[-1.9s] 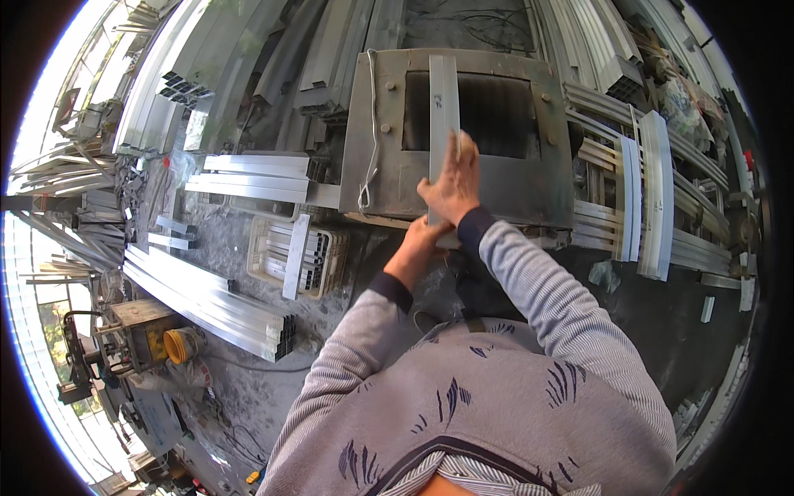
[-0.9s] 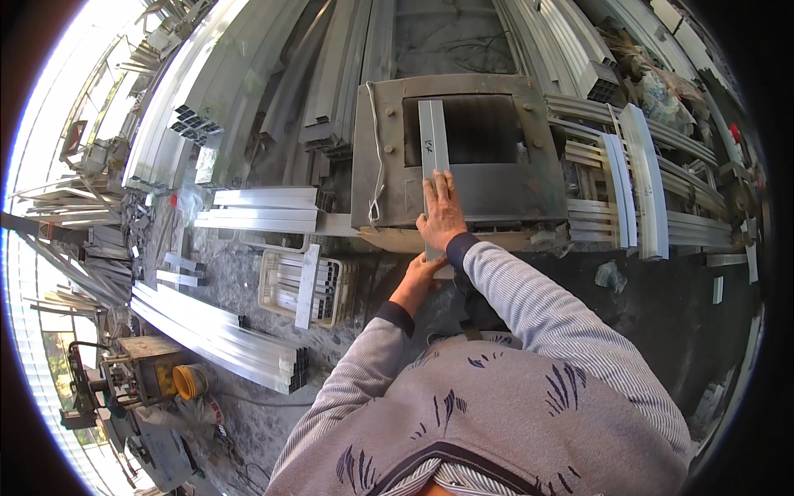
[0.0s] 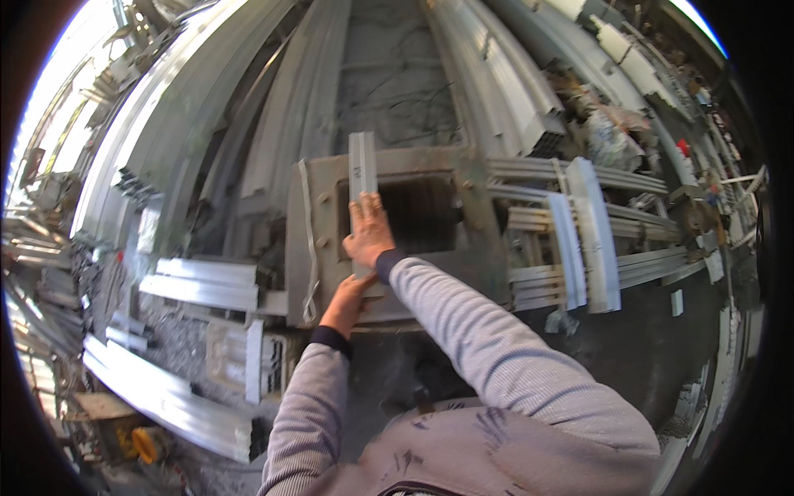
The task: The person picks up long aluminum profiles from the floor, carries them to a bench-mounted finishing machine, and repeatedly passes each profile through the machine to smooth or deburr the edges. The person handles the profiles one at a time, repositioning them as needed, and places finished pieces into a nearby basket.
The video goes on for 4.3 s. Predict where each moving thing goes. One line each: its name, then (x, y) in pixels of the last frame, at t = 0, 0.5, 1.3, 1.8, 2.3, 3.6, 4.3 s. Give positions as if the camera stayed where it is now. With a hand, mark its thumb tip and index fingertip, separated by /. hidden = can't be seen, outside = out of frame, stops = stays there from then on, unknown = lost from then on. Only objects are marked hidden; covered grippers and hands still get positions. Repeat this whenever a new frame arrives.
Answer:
short rectangular aluminum profile: (365, 205) (372, 244) (354, 316) (357, 222) (361, 221) (352, 233) (359, 248)
left hand: (373, 273)/(376, 276) (383, 322)/(384, 320) (354, 389)/(369, 384) (371, 289)/(336, 274) (378, 289)/(348, 279) (368, 316)/(337, 299) (381, 326)/(350, 317)
right hand: (351, 236)/(356, 202) (359, 281)/(363, 247) (346, 346)/(351, 306) (333, 258)/(340, 218) (345, 250)/(349, 215) (340, 278)/(340, 244) (346, 289)/(345, 253)

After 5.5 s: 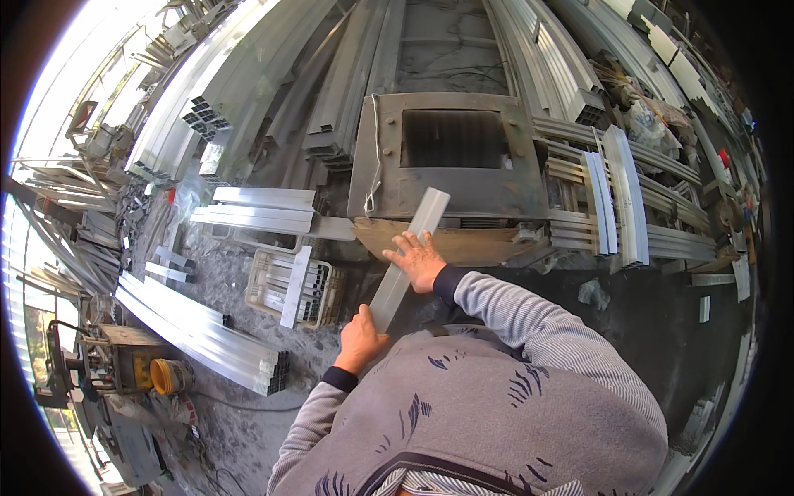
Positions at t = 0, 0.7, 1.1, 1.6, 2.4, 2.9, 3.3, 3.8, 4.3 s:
short rectangular aluminum profile: (403, 263) (428, 184) (429, 140) (429, 171) (427, 201) (421, 141) (423, 172) (421, 208) (420, 203)
left hand: (384, 334)/(366, 317) (446, 271)/(425, 269) (439, 197)/(437, 201) (439, 237)/(437, 241) (436, 278)/(433, 277) (429, 199)/(430, 203) (432, 237)/(432, 241) (431, 281)/(429, 280) (425, 275)/(432, 275)
right hand: (410, 276)/(394, 254) (418, 197)/(439, 189) (417, 138)/(435, 123) (416, 175)/(433, 152) (414, 210)/(432, 185) (410, 142)/(426, 122) (411, 177)/(428, 153) (408, 215)/(426, 186) (416, 206)/(431, 188)

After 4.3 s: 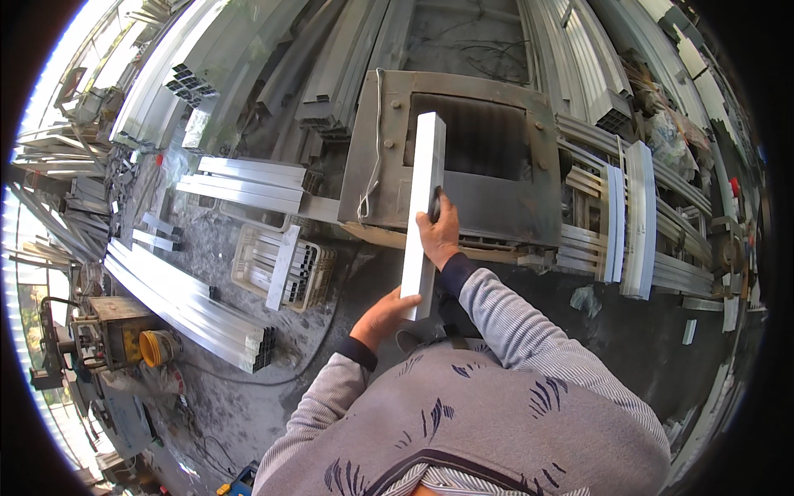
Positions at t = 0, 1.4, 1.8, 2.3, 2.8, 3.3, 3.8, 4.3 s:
short rectangular aluminum profile: (423, 211) (415, 220) (423, 176) (434, 126) (429, 188) (425, 206) (422, 225) (452, 176)
left hand: (420, 297)/(427, 291) (421, 300)/(396, 288) (424, 263)/(399, 247) (441, 201)/(413, 185) (435, 272)/(408, 258) (431, 285)/(403, 271) (425, 307)/(398, 292) (456, 240)/(463, 238)
right hand: (418, 214)/(436, 191) (396, 259)/(407, 223) (403, 217)/(414, 181) (416, 153)/(426, 120) (410, 225)/(419, 189) (406, 240)/(416, 202) (406, 258)/(420, 221) (442, 185)/(463, 170)

